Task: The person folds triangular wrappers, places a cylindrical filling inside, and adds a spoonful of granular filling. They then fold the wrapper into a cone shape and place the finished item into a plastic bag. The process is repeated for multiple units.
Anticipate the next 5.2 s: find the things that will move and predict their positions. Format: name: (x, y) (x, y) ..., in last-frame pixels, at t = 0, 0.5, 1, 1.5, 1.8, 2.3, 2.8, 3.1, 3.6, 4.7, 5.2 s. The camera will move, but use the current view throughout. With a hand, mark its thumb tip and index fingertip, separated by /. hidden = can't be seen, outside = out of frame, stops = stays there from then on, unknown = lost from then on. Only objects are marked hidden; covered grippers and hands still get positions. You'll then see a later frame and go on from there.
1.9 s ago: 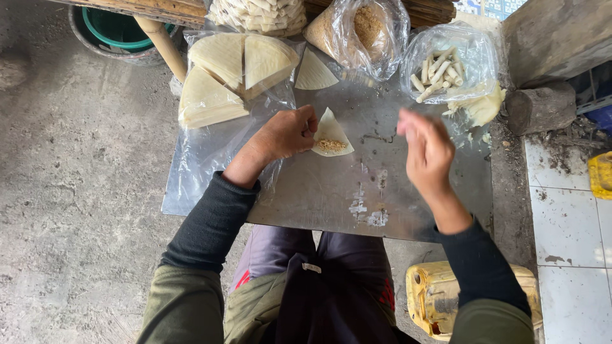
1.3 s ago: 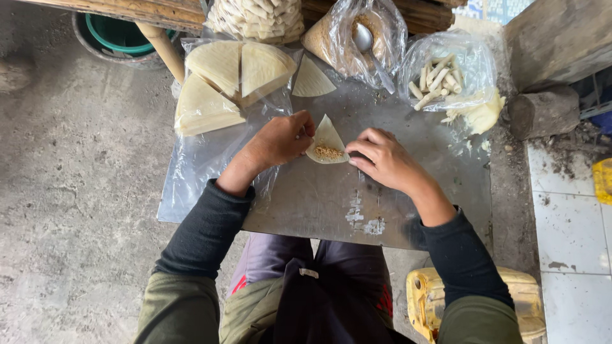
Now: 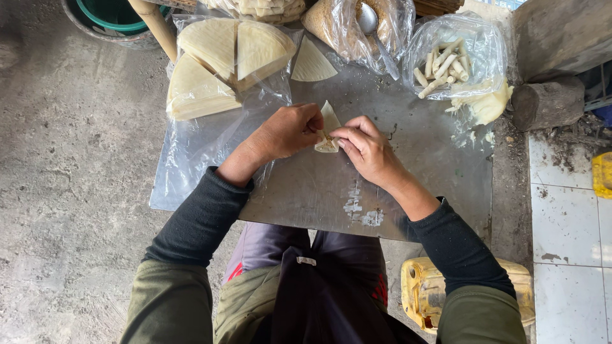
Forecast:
triangular pastry wrapper: (327, 132) (327, 130) (329, 125) (330, 127) (333, 129) (332, 127) (330, 127) (329, 125) (331, 122) (331, 116) (333, 124)
left hand: (318, 138)/(316, 126) (319, 137)/(317, 130) (328, 145)/(321, 137) (324, 152)/(326, 137) (323, 133)/(323, 130) (324, 129)/(323, 126) (326, 135)/(324, 130) (325, 131)/(319, 125) (326, 123)/(322, 119) (321, 124)/(318, 122) (315, 133)/(317, 130)
right hand: (340, 141)/(335, 135) (330, 145)/(332, 138) (337, 147)/(333, 141) (335, 146)/(334, 140) (338, 138)/(338, 135) (330, 145)/(334, 140) (330, 142)/(336, 137) (331, 135)/(334, 131) (334, 130)/(337, 128) (335, 125)/(337, 119) (339, 135)/(337, 127)

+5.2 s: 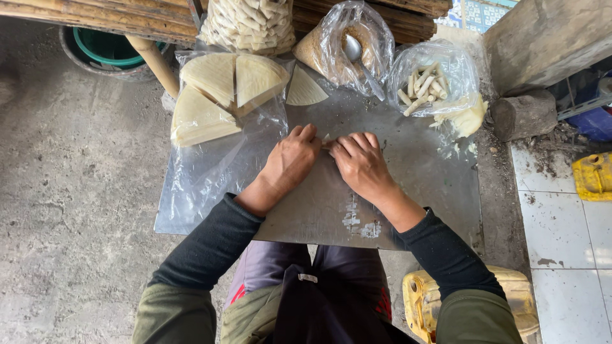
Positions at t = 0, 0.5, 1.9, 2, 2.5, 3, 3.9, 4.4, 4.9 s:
triangular pastry wrapper: (326, 143) (322, 126) hidden hidden hidden hidden hidden hidden hidden
triangular pastry wrapper: (304, 89) (304, 89) (326, 134) (321, 143) (323, 147) stops
metal spoon: (361, 65) (361, 65) (360, 66) (360, 65) (369, 68) (377, 65) (354, 148) (354, 147) (377, 59)
left hand: (310, 152)/(311, 149) (295, 106)/(291, 101) (316, 131)/(314, 122) (309, 138)/(306, 131) (309, 152)/(303, 143) (308, 152)/(304, 141) (303, 148)/(301, 138) (303, 147)/(301, 139) (307, 144)/(307, 136)
right hand: (333, 153)/(330, 146) (317, 138)/(324, 108) (362, 88)/(371, 71) (359, 79)/(371, 62) (383, 75)/(378, 66) (398, 79)/(393, 72) (391, 153)/(381, 150) (391, 159)/(384, 154) (397, 70)/(392, 63)

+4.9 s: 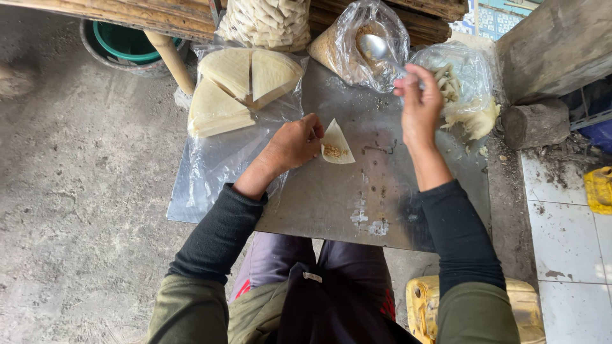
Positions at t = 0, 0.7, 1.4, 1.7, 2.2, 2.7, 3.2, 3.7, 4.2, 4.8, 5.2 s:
metal spoon: (390, 60) (371, 66) stops
left hand: (317, 143)/(317, 135) (320, 148)/(316, 139) (323, 148)/(319, 141) (321, 150)/(320, 144) (327, 157)/(329, 152) (323, 151)/(325, 149) (328, 147)/(325, 134) (327, 152)/(326, 147) (325, 149)/(322, 145) (329, 144)/(325, 140) (326, 141)/(322, 136)
right hand: (409, 72)/(405, 65) (347, 161)/(344, 155) (341, 150)/(332, 144) (333, 158)/(333, 148) (338, 169)/(337, 156) (337, 157)/(338, 151) (336, 149)/(340, 144) (333, 155)/(335, 151) (329, 154)/(333, 147) (335, 149)/(337, 145) (334, 150)/(337, 144)

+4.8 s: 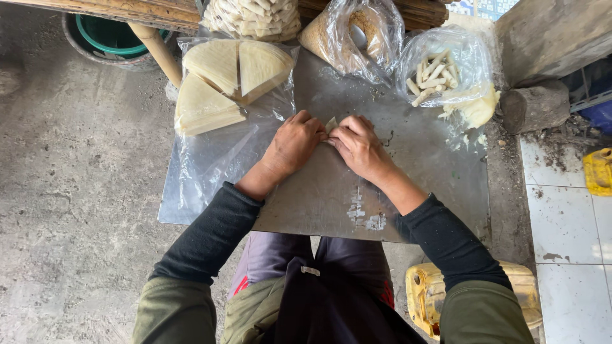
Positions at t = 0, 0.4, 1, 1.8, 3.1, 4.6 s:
triangular pastry wrapper: (327, 132) (326, 134) (325, 132) (325, 120) hidden hidden
left hand: (325, 136)/(321, 132) (321, 133)/(318, 127) (323, 134)/(318, 128) (315, 127)/(317, 113) (214, 202)/(207, 197) (224, 172)/(229, 167)
right hand: (330, 141)/(333, 137) (330, 143)/(332, 136) (333, 137)/(335, 133) (323, 135)/(324, 102) (365, 92)/(368, 86) (368, 94)/(368, 91)

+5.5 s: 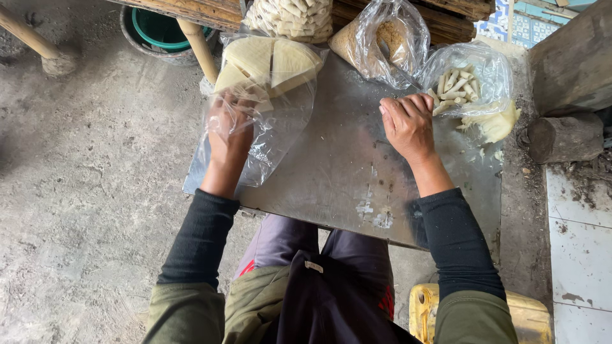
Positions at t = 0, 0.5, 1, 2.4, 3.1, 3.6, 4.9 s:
small stack of triangular wrappers: hidden hidden hidden (241, 85) (242, 93) (227, 195) (334, 153)
left hand: (248, 100)/(253, 92) (248, 108)/(243, 91) (247, 111)/(244, 95) (248, 107)/(248, 103) (234, 101)/(232, 86) (200, 187)/(201, 178) (312, 150)/(317, 145)
right hand: (383, 106)/(383, 103) (383, 106)/(383, 104) (382, 108)/(382, 105) (382, 109)/(382, 107) (381, 110)/(381, 107) (351, 133)/(352, 126) (357, 132)/(373, 104)

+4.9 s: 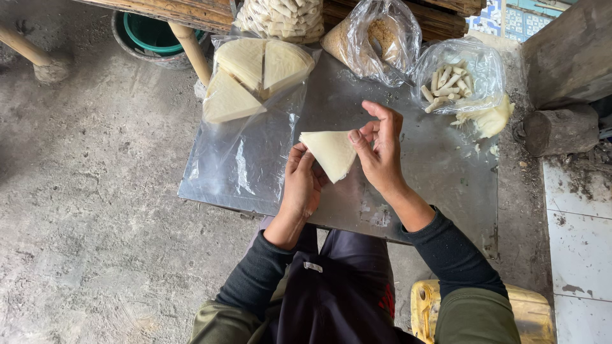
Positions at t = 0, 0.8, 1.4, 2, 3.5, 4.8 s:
small stack of triangular wrappers: (331, 153) (354, 128) (361, 128) (361, 128) (361, 128) (356, 133)
clear plastic bag of wrappers: (255, 95) (258, 95) (261, 94) (263, 85) (260, 77) (254, 83)
left hand: (309, 150)/(313, 145) (221, 140)/(222, 133) (241, 139)/(223, 131) (254, 126)/(257, 123) (256, 144)/(251, 112) (346, 132)/(342, 105)
right hand: (352, 131)/(368, 103) (360, 120)/(372, 98) (267, 139)/(284, 129) (273, 130)/(268, 130) (269, 145)/(269, 128) (361, 134)/(366, 121)

